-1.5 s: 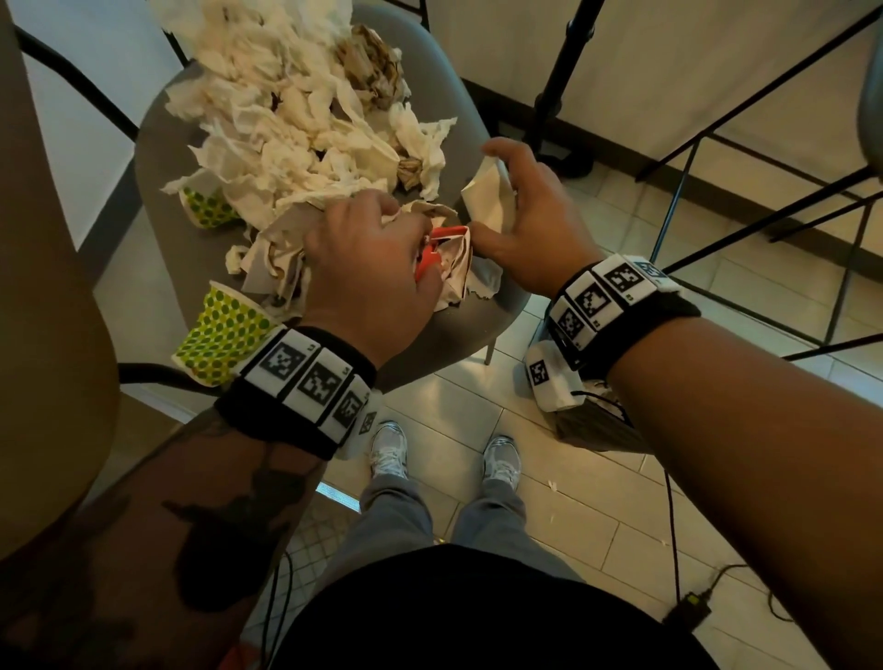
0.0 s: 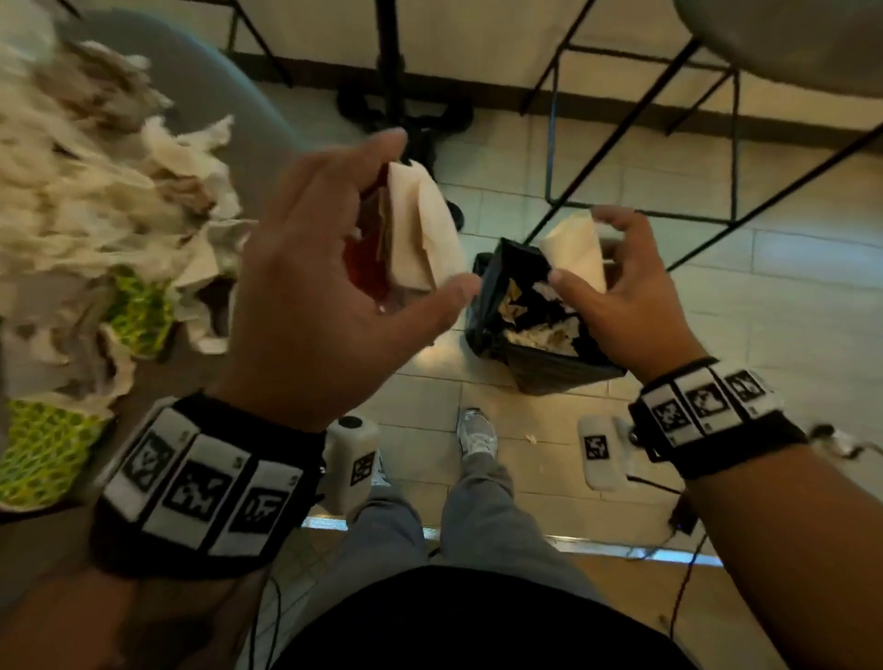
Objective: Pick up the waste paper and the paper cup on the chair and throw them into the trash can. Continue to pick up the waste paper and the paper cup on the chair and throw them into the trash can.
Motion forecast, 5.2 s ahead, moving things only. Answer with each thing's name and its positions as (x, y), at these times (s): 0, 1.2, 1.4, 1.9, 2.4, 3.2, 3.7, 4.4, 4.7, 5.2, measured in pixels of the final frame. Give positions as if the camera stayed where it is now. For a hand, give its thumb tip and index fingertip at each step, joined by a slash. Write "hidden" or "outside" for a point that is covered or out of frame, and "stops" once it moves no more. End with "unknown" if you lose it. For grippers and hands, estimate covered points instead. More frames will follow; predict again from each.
red and white crumpled paper: (407, 235) (510, 308) stops
flattened white paper cup: (574, 251) (567, 327) stops
green patterned paper cup: (44, 450) (44, 450) (44, 450) (44, 450) (44, 450) (44, 450) (42, 414) (117, 416) (172, 413) (487, 328)
small white tissue scrap: (268, 294) (268, 294) (268, 294) (268, 294) (268, 294) (290, 312) (281, 305) (290, 300) (302, 270) (565, 303)
left hand: (464, 281)/(386, 160) (543, 324)/(505, 295) (525, 331)/(514, 323) (378, 407)/(377, 378) (93, 462)/outside (131, 436)/outside (139, 437)/(39, 394) (83, 471)/(53, 460) (110, 465)/(101, 446) (475, 342)/(482, 311)
right hand: (556, 270)/(591, 214) (575, 328)/(592, 329) (569, 338)/(572, 343) (446, 296)/(441, 285) (198, 365)/(245, 247) (276, 326)/(272, 314) (281, 335)/(275, 321) (279, 333)/(274, 320) (293, 307)/(284, 299) (568, 325)/(575, 321)

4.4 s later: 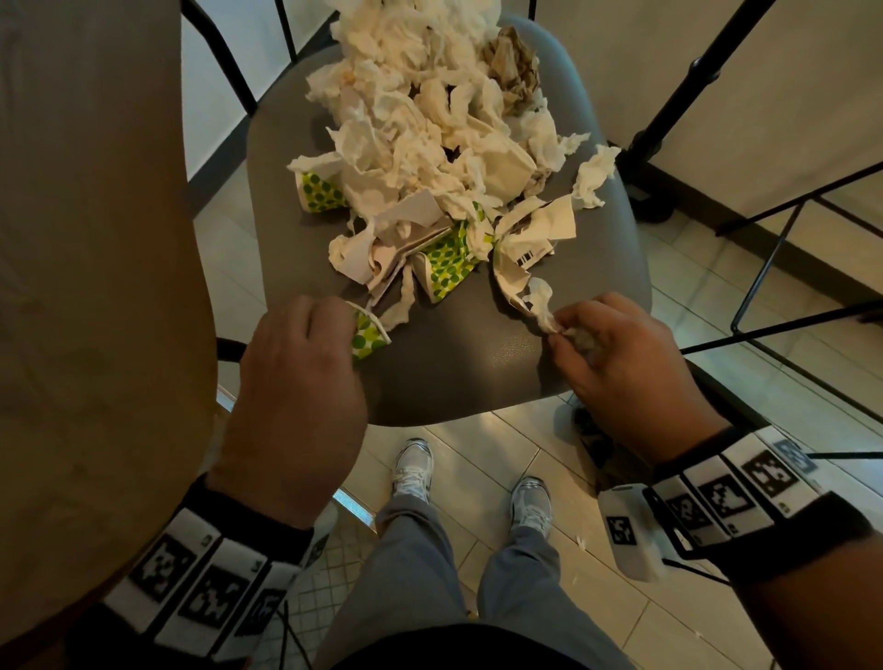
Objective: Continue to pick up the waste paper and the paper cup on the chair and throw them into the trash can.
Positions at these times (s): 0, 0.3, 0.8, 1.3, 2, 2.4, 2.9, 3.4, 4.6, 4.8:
green patterned paper cup: (363, 333) (425, 358) (671, 426) (647, 428) (641, 436) stops
small white tissue scrap: (548, 311) (588, 293) (756, 444) (719, 488) (685, 457) (685, 457) hidden hidden hidden hidden
crushed green cup with folded paper: (446, 260) (446, 260) (446, 260) (446, 260) (446, 260) (446, 260) (446, 260) (445, 260) (466, 282) (486, 287)
white paper with barcode: (533, 239) (533, 239) (533, 239) (533, 239) (533, 239) (533, 239) (533, 239) (533, 239) (583, 265) (606, 252)
left hand: (343, 368)/(339, 348) (427, 387)/(418, 364) (703, 441)/(722, 415) (703, 438)/(687, 408) (729, 460)/(724, 447) (717, 416)/(725, 395) (442, 279)/(389, 222) (451, 272)/(374, 206) (462, 286)/(439, 244) (482, 293)/(457, 253)
right hand: (550, 339)/(545, 324) (598, 326)/(600, 315) (773, 471)/(783, 472) (741, 482)/(746, 484) (729, 479)/(723, 481) (754, 314)/(741, 295) (599, 194)/(606, 131) (592, 212)/(587, 208) (598, 258)/(593, 220) (621, 247)/(623, 207)

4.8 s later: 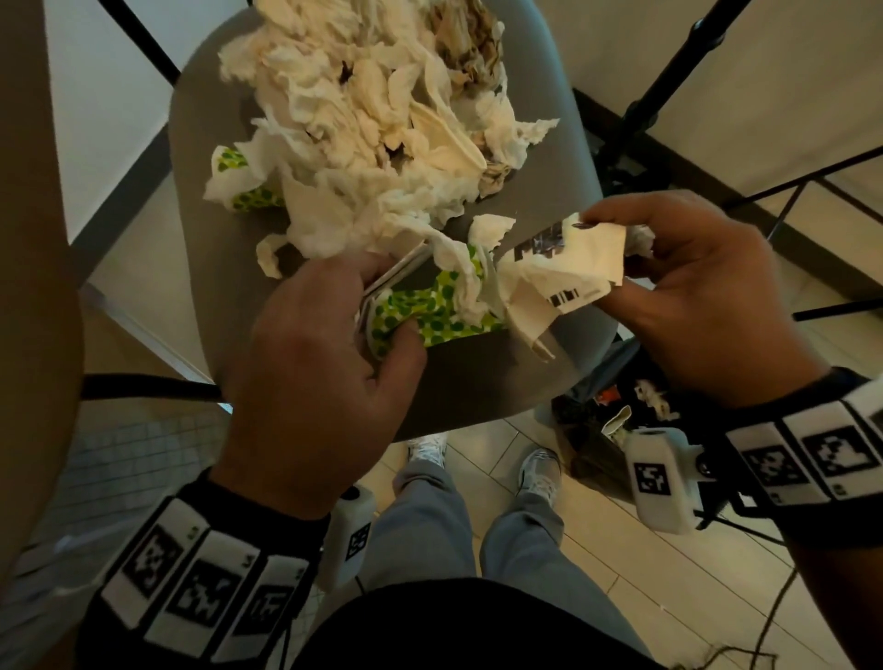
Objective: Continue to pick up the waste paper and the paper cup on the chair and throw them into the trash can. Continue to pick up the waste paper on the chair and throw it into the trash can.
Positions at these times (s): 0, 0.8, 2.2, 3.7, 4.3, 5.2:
crushed green cup with folded paper: (425, 307) (481, 333) (816, 384) hidden hidden hidden
white paper with barcode: (560, 272) (679, 300) outside (725, 458) hidden hidden
crumpled white tissue: hidden (332, 282) (332, 282) (332, 282) (332, 282) (355, 261)
small shredded tissue wad: hidden hidden (465, 246) (465, 246) (465, 246) (474, 270)
left hand: (412, 322)/(385, 274) (469, 374)/(452, 317) (864, 397)/(849, 344) (710, 425)/(706, 395) (377, 344)/(305, 224) (402, 314)/(392, 250)
right hand: (574, 271)/(582, 219) (695, 307)/(713, 247) outside (706, 408)/(698, 396) (458, 333)/(425, 225) (446, 323)/(446, 212)

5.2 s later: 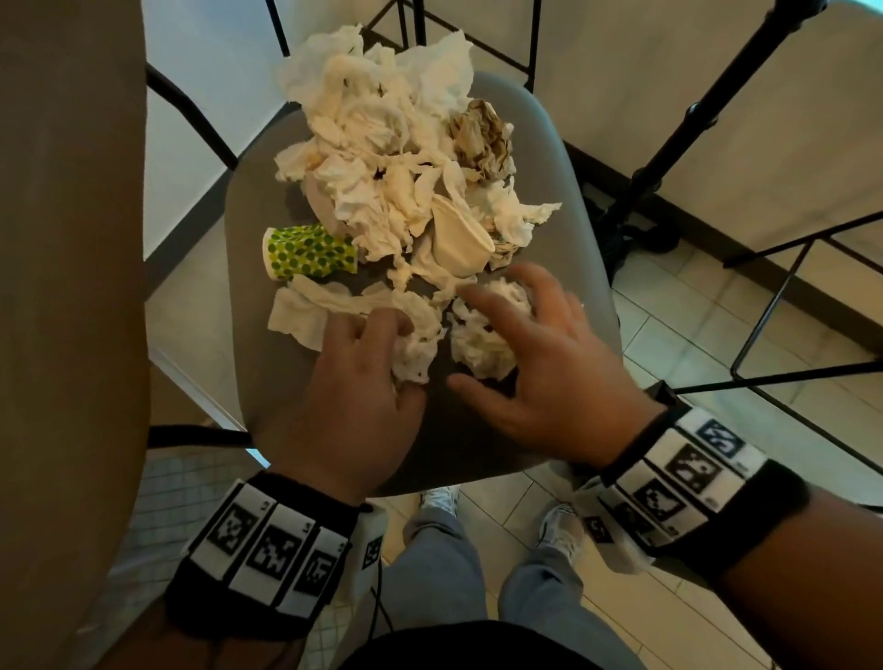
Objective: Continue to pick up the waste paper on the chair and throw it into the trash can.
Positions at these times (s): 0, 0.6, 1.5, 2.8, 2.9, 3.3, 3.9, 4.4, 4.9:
crumpled white tissue: (379, 325) (403, 351) (818, 479) (682, 476) (682, 476) hidden hidden hidden hidden
small shredded tissue wad: (486, 334) (517, 335) outside (749, 515) hidden hidden hidden hidden hidden
large white tissue wad: (373, 207) (373, 207) (373, 207) (373, 207) (373, 207) (373, 207) (407, 204) (401, 219) (401, 256)
flattened white cup with tissue: (461, 238) (461, 238) (461, 238) (461, 238) (461, 238) (461, 238) (468, 243) (488, 281) (511, 291)
left hand: (420, 374)/(413, 318) (407, 374)/(413, 328) (838, 504)/(860, 499) (730, 500)/(715, 476) (742, 500)/(732, 481) (484, 353)/(466, 309) (431, 230)/(380, 149) (419, 233)/(384, 189) (375, 248)/(357, 227)
right hand: (460, 385)/(461, 287) (488, 359)/(496, 337) outside (724, 532)/(717, 537) (719, 512)/(717, 514) (620, 310)/(613, 292) (449, 266)/(456, 213) (490, 278)/(499, 274) (524, 277)/(508, 288)

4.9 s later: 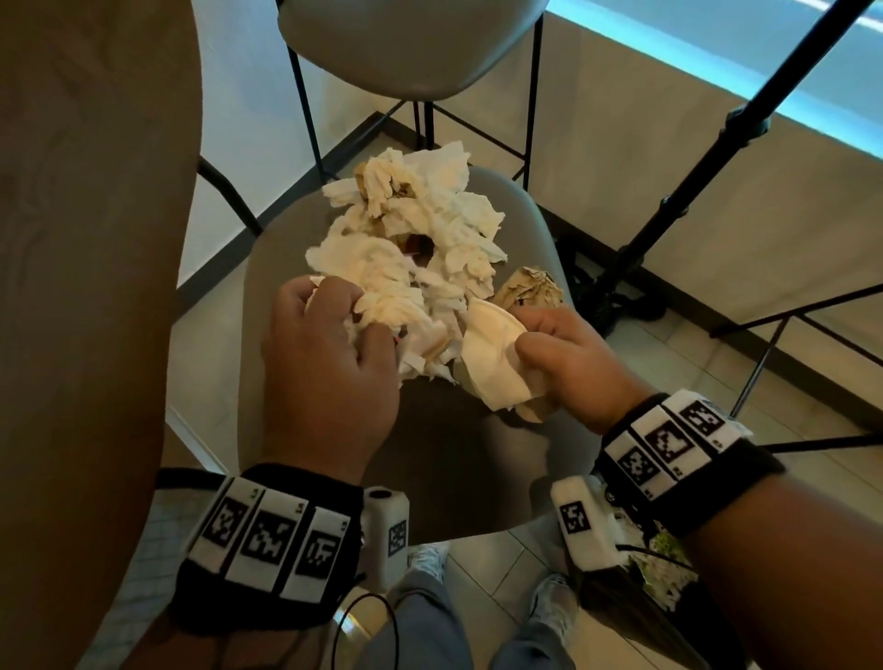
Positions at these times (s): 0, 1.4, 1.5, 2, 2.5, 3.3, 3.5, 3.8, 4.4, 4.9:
large white tissue wad: (400, 321) (780, 517) (799, 559) (666, 533) (631, 544) (631, 544) (631, 544) (631, 544) hidden hidden
flattened white cup with tissue: (498, 355) (877, 573) (861, 606) (712, 616) (686, 562) (686, 562) (686, 562) (686, 562) hidden hidden
white tissue sheet: (352, 258) (352, 258) (352, 258) (352, 258) (352, 258) (352, 258) (352, 258) (447, 319) (445, 319) (419, 364)
crumpled brown paper: (528, 290) (528, 290) (528, 290) (528, 290) (528, 290) (528, 290) (510, 301) (504, 320) (556, 288) (561, 315)
left hand: (377, 316)/(363, 298) outside outside (724, 562)/(696, 530) (673, 567)/(651, 533) (421, 317)/(376, 265) (426, 306)/(360, 216) (438, 309)/(413, 268) (420, 281)/(416, 284) (391, 326)/(393, 338)
right hand: (506, 346)/(494, 355) outside outside (782, 622)/(756, 620) (733, 623)/(720, 632) (525, 305)/(538, 252) (474, 324)/(495, 249) (499, 333)/(495, 296) (531, 308)/(535, 321) (536, 337)/(544, 350)

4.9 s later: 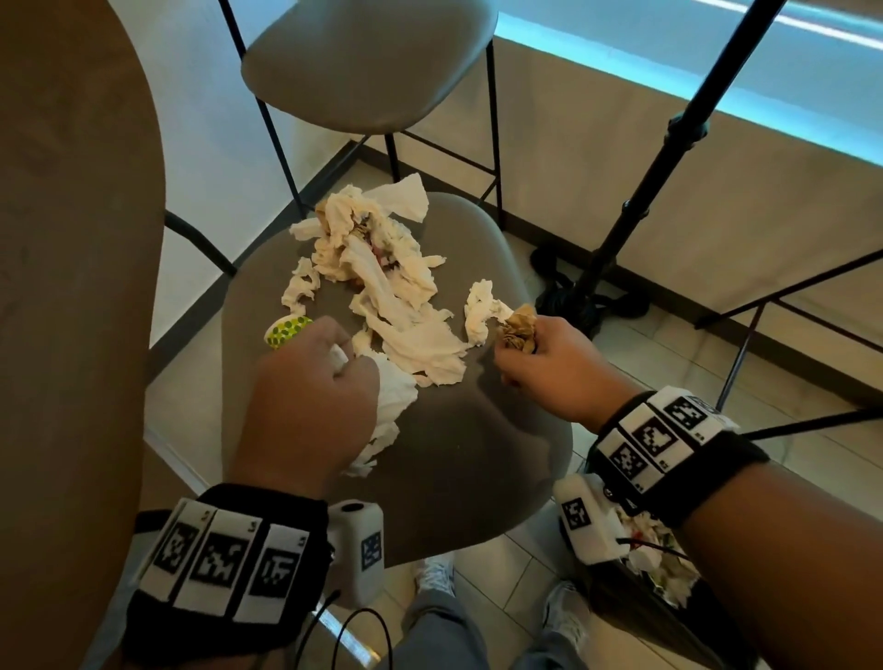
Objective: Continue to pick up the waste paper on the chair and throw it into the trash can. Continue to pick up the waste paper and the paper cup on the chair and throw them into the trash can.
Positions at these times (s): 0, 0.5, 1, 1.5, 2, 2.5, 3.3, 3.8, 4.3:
white tissue sheet: (382, 390) (393, 396) (809, 535) (674, 536) (644, 532) (644, 532) hidden hidden hidden
crumpled brown paper: (519, 329) (560, 347) (864, 577) (754, 616) (731, 572) hidden hidden hidden hidden
green dotted paper cup: (287, 332) (287, 332) (287, 332) (287, 332) (287, 332) (287, 332) (315, 338) (329, 352) (352, 386)
long white tissue: (411, 329) (411, 329) (411, 329) (411, 329) (411, 329) (411, 329) (411, 329) (410, 340) (469, 368)
left hand: (350, 356)/(350, 369) (369, 355)/(373, 381) (859, 516)/(853, 524) (724, 541)/(682, 520) (702, 553)/(688, 541) (493, 419)/(480, 390) (369, 352)/(328, 302) (367, 364)/(331, 326) (385, 410)/(355, 364)
right hand: (494, 353)/(505, 363) (536, 377)/(540, 384) (830, 578)/(829, 595) (770, 582)/(743, 596) (718, 611)/(715, 625) (583, 380)/(572, 357) (469, 331)/(460, 281) (436, 355)/(427, 339) (493, 374)/(490, 391)

